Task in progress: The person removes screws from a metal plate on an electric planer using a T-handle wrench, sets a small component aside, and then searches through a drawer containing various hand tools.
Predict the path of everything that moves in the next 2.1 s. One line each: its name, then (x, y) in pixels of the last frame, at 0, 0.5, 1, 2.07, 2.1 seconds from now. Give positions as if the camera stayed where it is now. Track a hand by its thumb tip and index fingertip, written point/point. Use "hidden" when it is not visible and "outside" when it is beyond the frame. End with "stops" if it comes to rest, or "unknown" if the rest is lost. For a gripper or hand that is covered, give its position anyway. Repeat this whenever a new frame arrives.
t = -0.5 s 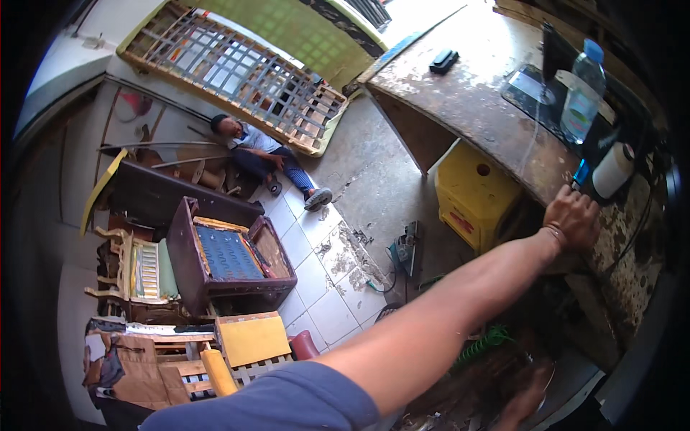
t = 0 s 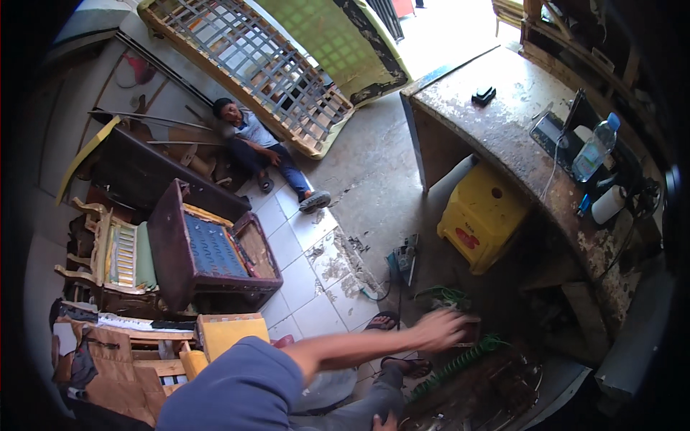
left hand: (456, 335)/(460, 320) (346, 334)/(345, 334) (327, 322)/(325, 321) outside outside
right hand: (374, 414)/(386, 407) (365, 418)/(370, 417) (364, 424)/(365, 420) (348, 399)/(361, 398) (348, 398)/(362, 396)

